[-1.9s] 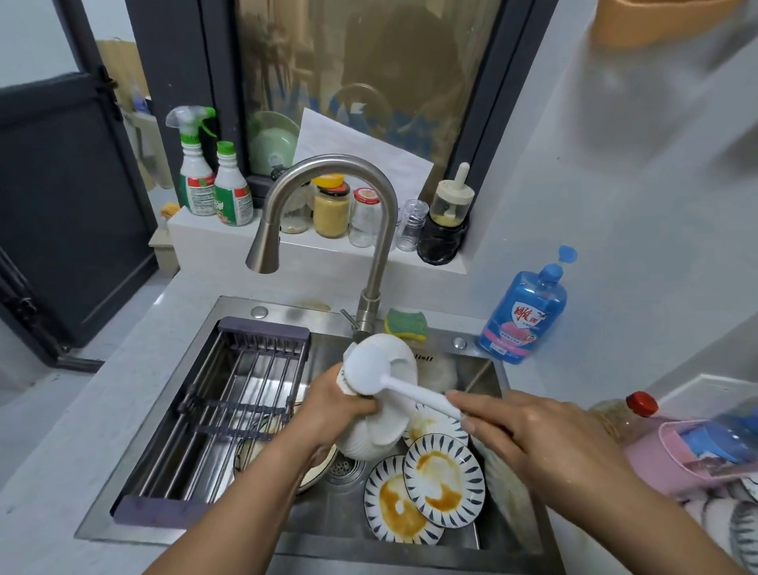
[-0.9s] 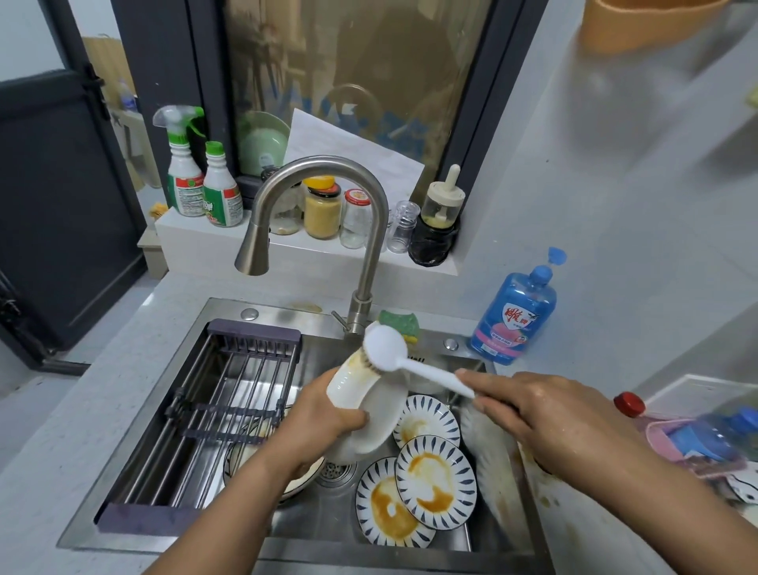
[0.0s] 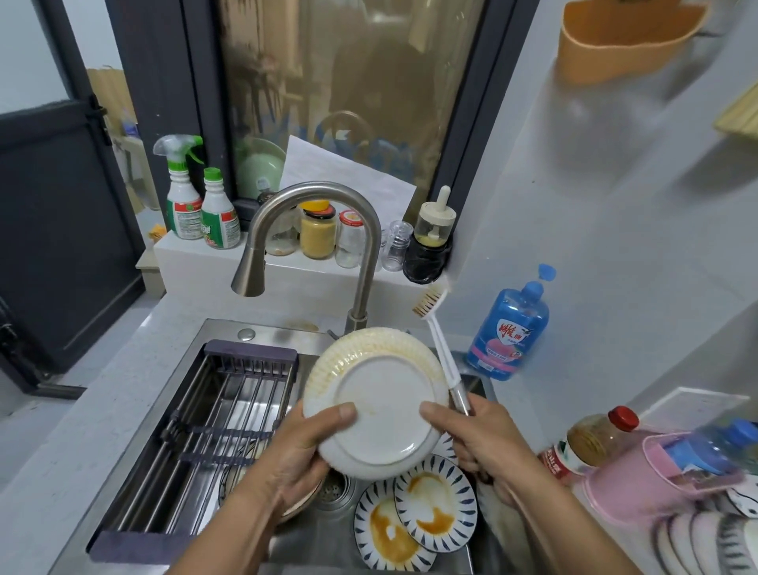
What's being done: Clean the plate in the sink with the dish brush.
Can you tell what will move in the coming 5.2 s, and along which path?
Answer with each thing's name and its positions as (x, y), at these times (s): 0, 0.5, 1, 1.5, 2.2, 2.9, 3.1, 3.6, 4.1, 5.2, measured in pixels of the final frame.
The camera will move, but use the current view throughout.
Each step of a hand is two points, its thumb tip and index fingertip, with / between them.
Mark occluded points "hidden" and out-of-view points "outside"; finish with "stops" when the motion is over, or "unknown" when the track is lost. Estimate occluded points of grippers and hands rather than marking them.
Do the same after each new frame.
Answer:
white dish brush: (449, 368) (422, 366) (446, 399) (455, 388) (437, 451) (418, 459) (444, 443) (486, 376) (472, 371) (465, 353)
white ribbed plate: (377, 403) (371, 412) (354, 403) (355, 403) (361, 377) (354, 390) (351, 384) (377, 398) (383, 411) (381, 393)
left hand: (364, 424)/(360, 387) (362, 429)/(358, 396) (350, 429)/(349, 410) (343, 421)/(327, 387) (344, 382)/(342, 386) (346, 389)/(344, 397) (345, 385)/(340, 387) (360, 417)/(353, 378) (379, 427)/(367, 389) (386, 406)/(376, 377)
right hand: (422, 411)/(432, 413) (437, 389)/(429, 361) (471, 412)/(456, 398) (484, 403)/(466, 385) (465, 460)/(449, 427) (436, 481)/(428, 434) (462, 455)/(449, 424) (503, 379)/(487, 365) (488, 370)/(470, 348) (474, 354)/(464, 375)

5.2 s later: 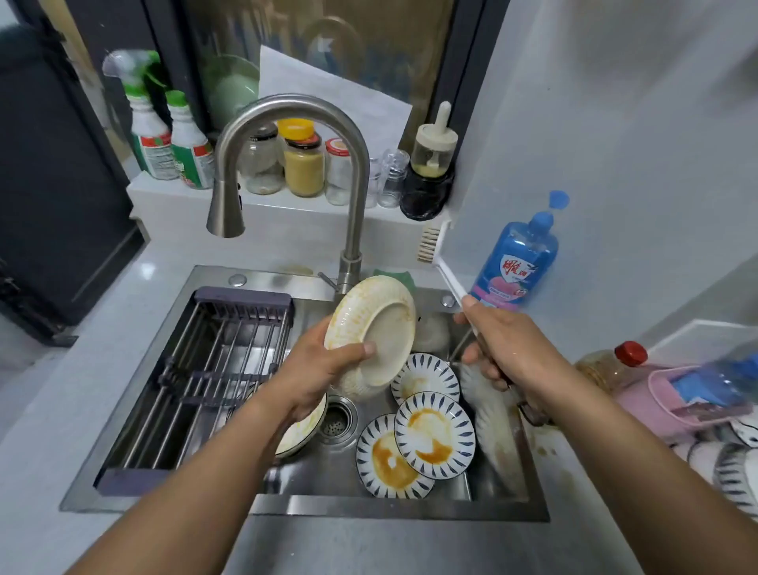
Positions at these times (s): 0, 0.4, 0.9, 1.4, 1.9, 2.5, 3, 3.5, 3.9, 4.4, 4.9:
white dish brush: (458, 292) (450, 335) (416, 367) (419, 378) (432, 392) (451, 378) (445, 381) (440, 359) (418, 384) (411, 345) (431, 400)
white ribbed plate: (372, 337) (387, 359) (369, 371) (352, 385) (344, 381) (328, 368) stops
blue-striped plate: (435, 435) (435, 435) (435, 435) (435, 435) (435, 435) (434, 430) (421, 399) (393, 371) (368, 366) (371, 378) (366, 369)
left hand: (374, 350)/(365, 321) (397, 390)/(418, 361) (388, 396)/(403, 374) (362, 414)/(384, 378) (354, 418)/(377, 384) (407, 425)/(401, 425) (392, 416)/(395, 400) (364, 406)/(371, 380) (347, 407)/(354, 376) (342, 420)/(355, 376) (343, 376)/(344, 363)
right hand: (468, 292)/(457, 315) (443, 339)/(444, 361) (421, 368)/(428, 395) (422, 380)/(425, 403) (432, 394)/(432, 411) (447, 384)/(445, 394) (453, 377)/(443, 384) (453, 359)/(442, 357) (431, 380)/(421, 380) (425, 346)/(413, 345) (447, 403)/(440, 406)

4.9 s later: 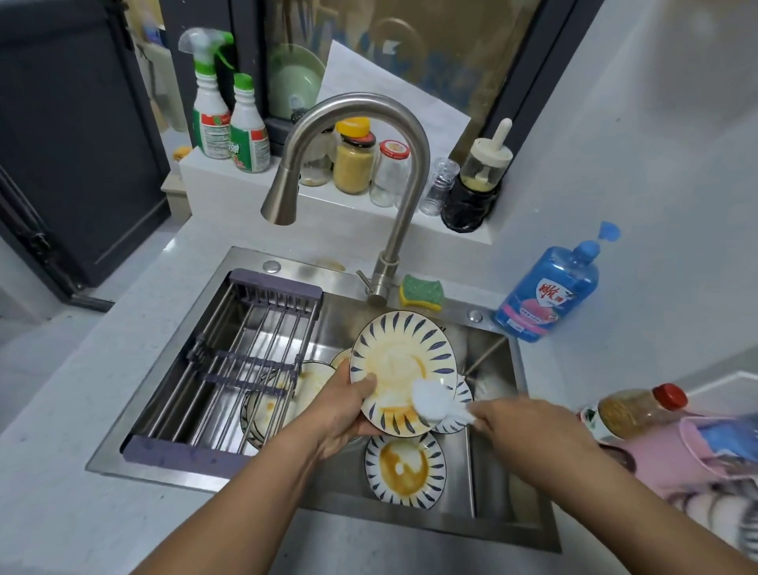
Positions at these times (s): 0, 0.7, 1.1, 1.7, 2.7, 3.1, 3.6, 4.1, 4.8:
white dish brush: (464, 414) (449, 429) (479, 400) (472, 385) (489, 328) (475, 326) (455, 344) (468, 334) (472, 336)
blue-striped plate: (403, 373) (415, 384) (410, 383) (403, 373) (422, 352) (427, 354) (397, 378) (393, 375) (394, 369)
left hand: (376, 378)/(376, 364) (405, 424)/(406, 400) (384, 423)/(393, 385) (388, 416)/(388, 370) (394, 341)/(369, 322) (408, 393)/(435, 354) (405, 387)/(397, 341) (398, 391)/(396, 352) (392, 389)/(386, 341)
right hand: (482, 419)/(472, 421) (459, 429)/(435, 410) (493, 400)/(473, 384) (492, 392)/(477, 383) (464, 352)/(456, 352) (455, 325)/(448, 348) (463, 350)/(443, 322) (477, 334)/(455, 319) (487, 340)/(462, 322)

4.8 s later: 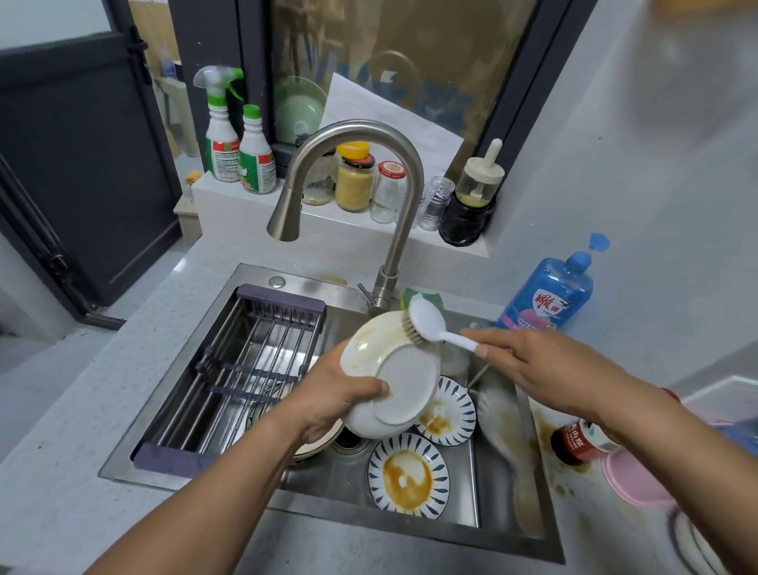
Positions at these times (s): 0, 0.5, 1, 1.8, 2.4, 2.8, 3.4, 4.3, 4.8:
white dish brush: (464, 343) (488, 335) (468, 326) (466, 336) (460, 312) (480, 336) (473, 313) (453, 317) (478, 349)
blue-striped plate: (390, 375) (384, 356) (408, 369) (393, 366) (399, 363) (373, 329) (418, 363) (398, 358) (369, 335)
left hand: (389, 394)/(384, 350) (374, 374)/(371, 338) (392, 378)/(389, 335) (392, 374)/(373, 335) (389, 376)/(376, 334) (360, 337)/(346, 314) (398, 381)/(397, 332) (395, 375)/(379, 335) (359, 339)/(357, 323)
right hand: (477, 346)/(454, 329) (483, 345)/(475, 334) (445, 367)/(439, 318) (479, 342)/(457, 318) (475, 309)/(455, 302) (489, 345)/(473, 325) (448, 357)/(440, 301) (471, 316)/(447, 299) (492, 355)/(468, 332)

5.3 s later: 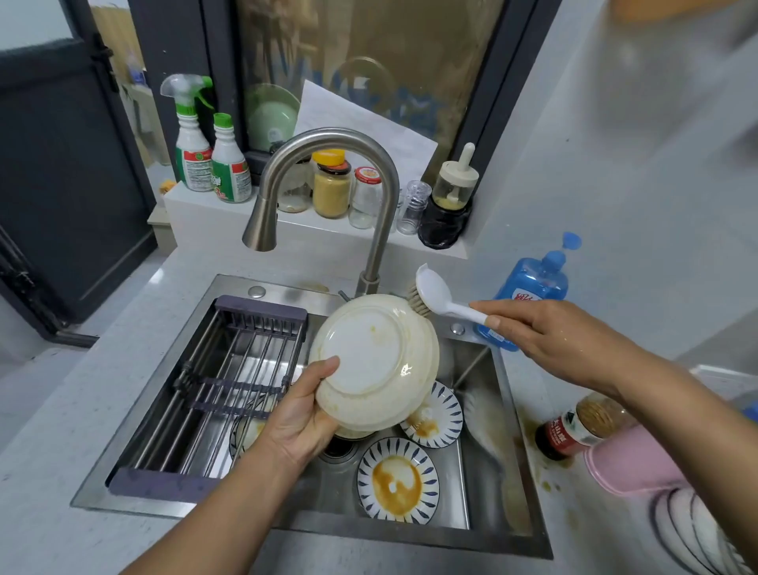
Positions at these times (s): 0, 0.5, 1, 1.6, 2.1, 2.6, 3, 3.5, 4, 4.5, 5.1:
white dish brush: (471, 314) (440, 346) (430, 324) (429, 354) (422, 396) (417, 402) (423, 413) (438, 384) (553, 319) (561, 293) (553, 291)
blue-striped plate: (373, 362) (370, 358) (374, 363) (413, 401) (365, 404) (361, 407) (358, 405) (366, 400) stops
left hand: (348, 362)/(362, 352) (340, 343)/(351, 335) (349, 345)/(361, 341) (409, 427)/(422, 408) (385, 429)/(399, 402) (371, 443)/(394, 407) (367, 444)/(385, 408) (398, 399)/(398, 370) (543, 239)/(538, 240) (584, 231)/(576, 227) (576, 242)/(566, 236)
right hand: (490, 315)/(466, 304) (450, 342)/(436, 336) (441, 325)/(424, 316) (441, 361)/(429, 361) (423, 398)/(415, 392) (417, 405)/(410, 398) (422, 415)/(415, 408) (444, 388)/(434, 396) (553, 325)/(531, 338) (565, 291)/(538, 303) (557, 290)/(532, 301)

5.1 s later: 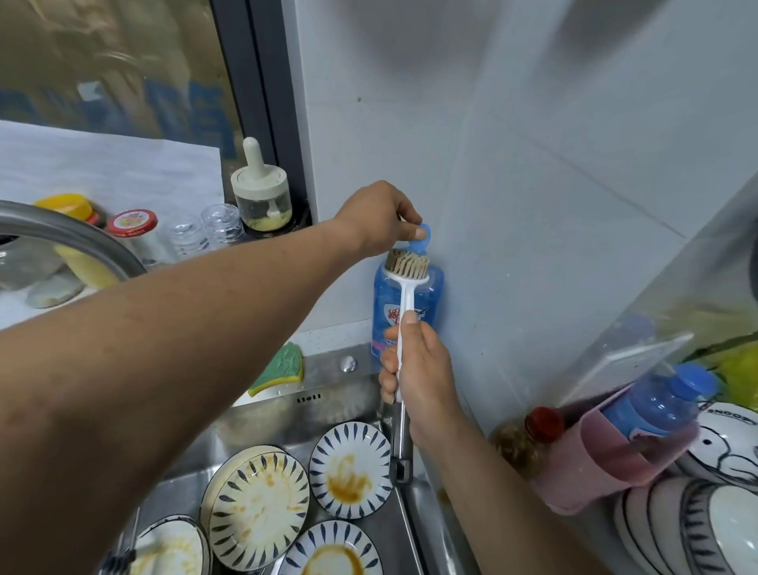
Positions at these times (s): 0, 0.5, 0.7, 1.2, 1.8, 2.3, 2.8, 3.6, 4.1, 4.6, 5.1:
white dish brush: (406, 315) (405, 339) (362, 376) (310, 433) (314, 469) (313, 455) (296, 502) (173, 569) (217, 554) (211, 504) outside
blue-striped plate: (330, 554) (330, 554) (330, 554) (330, 554) outside (350, 572) (274, 505) (221, 525) (189, 503) (214, 532) outside
left hand: (423, 231)/(414, 223) (341, 288)/(348, 291) (301, 487)/(305, 495) (277, 540)/(276, 549) outside outside outside/(250, 525) outside/(198, 558) (101, 559)/(169, 527) outside/(170, 567) outside
right hand: (409, 313)/(385, 336) (409, 335)/(387, 360) (365, 373)/(350, 401) (308, 435)/(304, 467) (299, 478)/(321, 507) (300, 462)/(315, 490) (306, 505)/(284, 479) outside/(155, 546) (222, 561)/(206, 544) (232, 521)/(196, 490) outside

